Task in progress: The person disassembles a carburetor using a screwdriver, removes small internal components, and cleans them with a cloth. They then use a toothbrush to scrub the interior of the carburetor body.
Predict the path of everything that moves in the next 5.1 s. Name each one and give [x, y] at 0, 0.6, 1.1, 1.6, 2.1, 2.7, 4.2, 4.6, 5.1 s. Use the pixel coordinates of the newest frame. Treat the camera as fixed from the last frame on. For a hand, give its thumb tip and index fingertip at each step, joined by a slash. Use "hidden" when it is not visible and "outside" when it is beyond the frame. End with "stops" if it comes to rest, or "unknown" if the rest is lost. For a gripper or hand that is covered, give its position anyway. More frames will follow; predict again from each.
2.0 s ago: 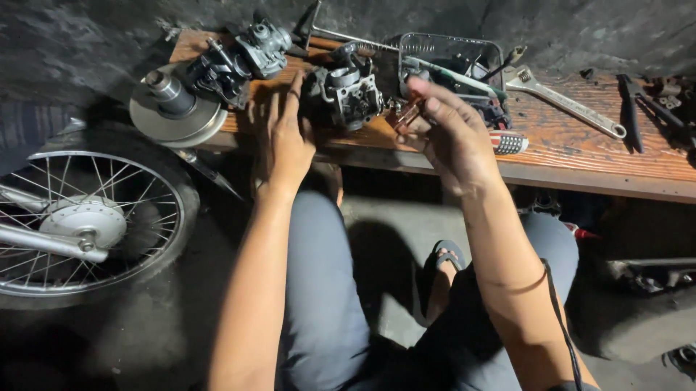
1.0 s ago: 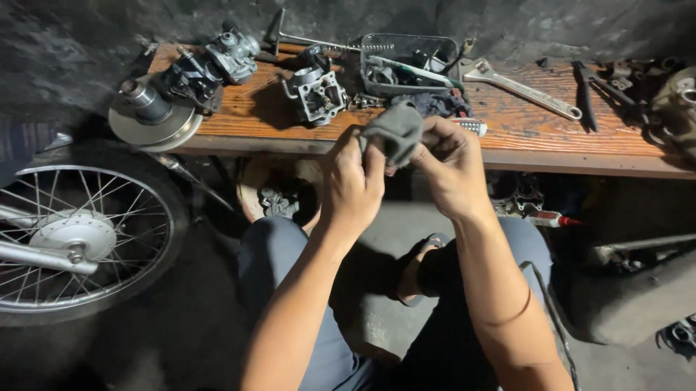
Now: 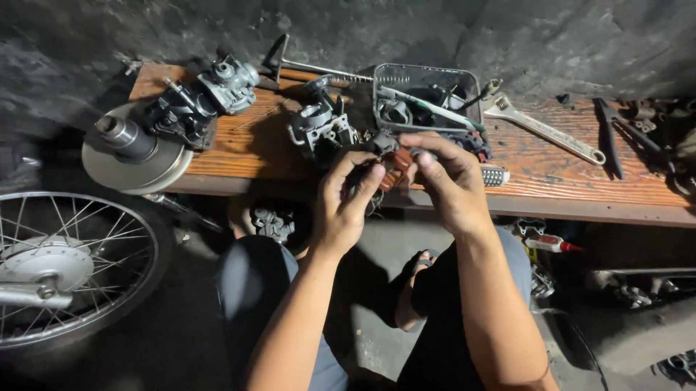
reddish-brown carburetor float: [396, 169] [393, 161] [392, 173] [382, 175] [393, 183] [371, 183] [379, 183] [382, 179] [391, 186]
grey-green cloth: [381, 157] [399, 169] [385, 206] [383, 208] [390, 215] [400, 176] [396, 196] [410, 207] [378, 214]
left hand: [382, 170]/[385, 165] [384, 170]/[386, 164] [382, 175]/[382, 178] [369, 176]/[371, 181] [381, 186]/[384, 186] [354, 181]/[363, 181] [365, 183]/[366, 184] [363, 181]/[372, 182] [383, 181]/[388, 177]
right hand: [421, 153]/[406, 139] [415, 174]/[411, 164] [392, 199]/[409, 193] [398, 196]/[407, 186] [409, 176]/[403, 171] [440, 153]/[427, 153] [368, 212]/[377, 188] [383, 208]/[399, 190] [389, 177]/[384, 164]

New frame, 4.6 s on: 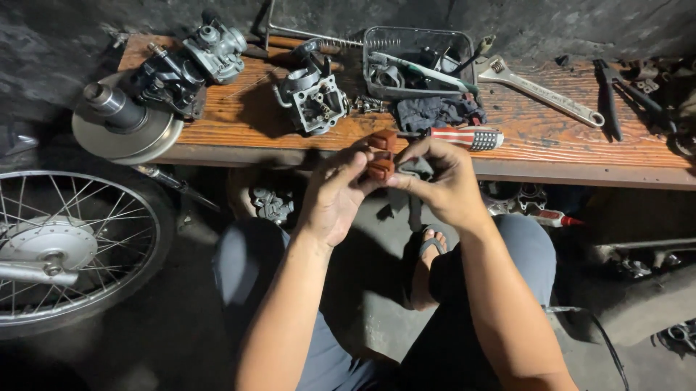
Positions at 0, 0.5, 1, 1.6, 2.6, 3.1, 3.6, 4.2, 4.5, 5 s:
reddish-brown carburetor float: [381, 154] [390, 161] [364, 158] [335, 118] [320, 116] [321, 114] [318, 109] stops
grey-green cloth: [409, 182] [376, 190] [339, 195] [230, 99] [249, 74] stops
open metal carburetor body: [313, 99] [313, 99] [313, 99] [313, 99] [297, 89] stops
left hand: [361, 156]/[371, 157] [381, 155]/[386, 151] [364, 153]/[361, 153] [229, 110]/[211, 84] [310, 107]/[292, 76] [309, 100]/[295, 89] [313, 100]/[298, 94] [315, 98]/[300, 88] [312, 98]/[298, 94] [315, 100]/[295, 96]
right hand: [382, 184]/[399, 166] [388, 152]/[384, 139] [349, 173]/[361, 122] [314, 136]/[342, 92] [301, 132]/[336, 103] [300, 128]/[332, 102] [302, 128]/[330, 96] [305, 119]/[332, 89] [302, 123]/[329, 98] [301, 125]/[322, 99]

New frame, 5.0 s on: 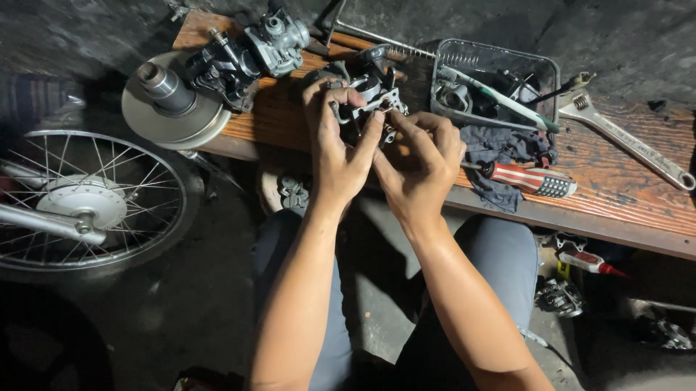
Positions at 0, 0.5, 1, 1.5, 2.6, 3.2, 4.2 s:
reddish-brown carburetor float: [385, 123] [390, 122] [393, 119] [392, 120] [402, 120] [403, 119] [409, 130]
open metal carburetor body: [370, 98] [372, 98] [375, 96] [375, 96] [387, 108] [385, 103] [386, 118]
screwdriver with flag-pattern handle: [519, 177] [519, 177] [519, 177] [519, 177] [520, 185] [496, 151] [491, 169]
left hand: [383, 115]/[363, 108] [388, 114]/[368, 111] [389, 113]/[371, 108] [387, 115]/[368, 111] [393, 119]/[372, 108] [394, 119]/[371, 106] [407, 127]/[381, 127]
right hand: [362, 138]/[391, 116] [377, 133]/[398, 112] [378, 134]/[400, 108] [378, 135]/[395, 117] [538, 204]/[542, 182] [515, 171]/[540, 157] [500, 194]/[518, 186]

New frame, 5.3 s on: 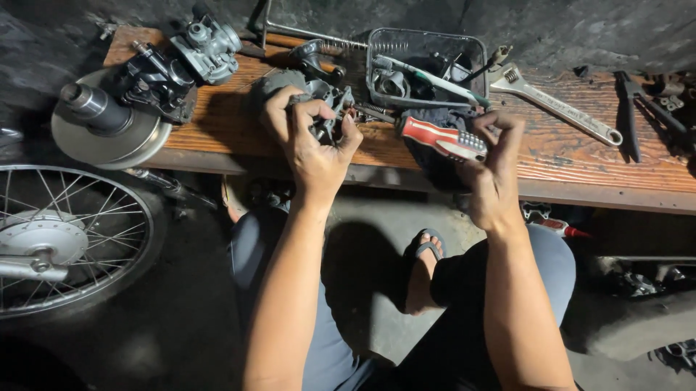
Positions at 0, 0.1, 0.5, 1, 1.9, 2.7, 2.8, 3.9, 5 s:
reddish-brown carburetor float: hidden hidden hidden hidden hidden [339, 106] [334, 106] [324, 105] [324, 105]
open metal carburetor body: [327, 106] [328, 105] [330, 106] [330, 106] [328, 106] [318, 95] [314, 97] [309, 88] [309, 88]
screwdriver with flag-pattern handle: [430, 135] [431, 135] [436, 128] [436, 127] [436, 133] [471, 133] [467, 134] [449, 141] [448, 137]
green and white toothbrush: [430, 79] [430, 79] [430, 79] [430, 79] [430, 79] [430, 79] [430, 79] [430, 79] [508, 64]
left hand: [351, 115]/[330, 119] [352, 114]/[330, 118] [355, 114]/[333, 118] [355, 115]/[333, 119] [355, 116]/[333, 120] [332, 112]/[311, 103] [325, 108]/[303, 99] [267, 110]/[225, 72] [459, 61]/[459, 58]
right hand: [466, 160]/[481, 123] [488, 138]/[465, 129] [508, 134]/[500, 120] [486, 137]/[493, 117] [464, 150]/[471, 126] [516, 155]/[506, 120] [505, 156]/[498, 123] [483, 146]/[489, 122] [490, 83]/[490, 68]

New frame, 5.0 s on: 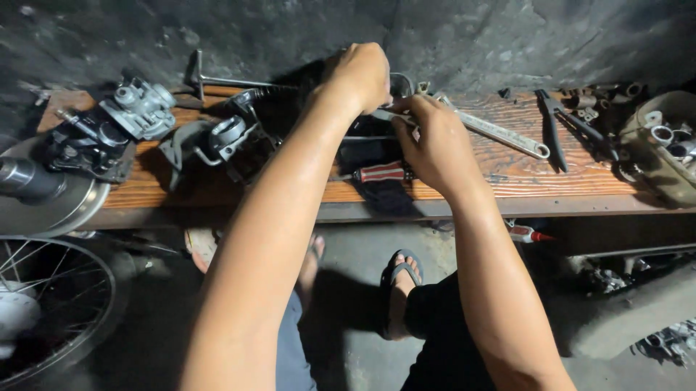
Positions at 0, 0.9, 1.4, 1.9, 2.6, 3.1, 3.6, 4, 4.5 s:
green and white toothbrush: [396, 116] [381, 98] [400, 84] [416, 63] [393, 94] [399, 85] [389, 64] [395, 70] [391, 65]
small metal float bowl: hidden [340, 59] [346, 62] [348, 68] [335, 57] [333, 67] [341, 71] [344, 68] [350, 74]
left hand: [382, 99]/[381, 97] [334, 74]/[338, 76] [355, 74]/[337, 47] [352, 72]/[337, 44] [347, 66]/[323, 34] [343, 85]/[319, 43] [350, 80]/[329, 48] [355, 85]/[328, 38] [365, 101]/[335, 41]
right hand: [400, 125]/[398, 110] [394, 111]/[398, 95] [426, 107]/[420, 98] [419, 100]/[423, 88] [400, 114]/[405, 101] [417, 107]/[413, 95] [400, 92]/[402, 78] [405, 98]/[409, 84] [401, 92]/[401, 79]

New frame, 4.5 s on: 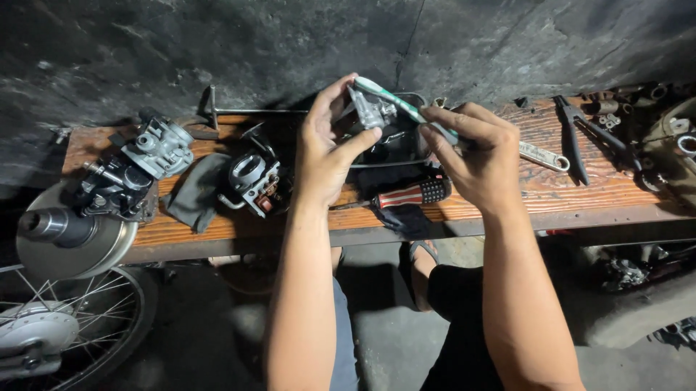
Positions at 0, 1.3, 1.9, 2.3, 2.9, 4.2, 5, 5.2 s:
green and white toothbrush: [416, 115] [420, 116] [430, 118] [422, 105] [410, 125] [419, 106] [420, 109] [433, 108]
small metal float bowl: [370, 110] [375, 112] [364, 107] [363, 104] [349, 102] [360, 105] [361, 104] [347, 100]
left hand: [385, 135]/[354, 78] [388, 137]/[368, 80] [377, 131]/[352, 74] [366, 118]/[348, 73] [367, 124]/[340, 72] [370, 122]/[349, 79] [372, 124]/[348, 77] [363, 116]/[336, 76]
right hand: [422, 128]/[422, 115] [427, 122]/[421, 110] [436, 124]/[435, 114] [433, 117]/[431, 101] [418, 131]/[410, 117] [431, 124]/[430, 104] [428, 125]/[430, 106] [444, 124]/[442, 101]

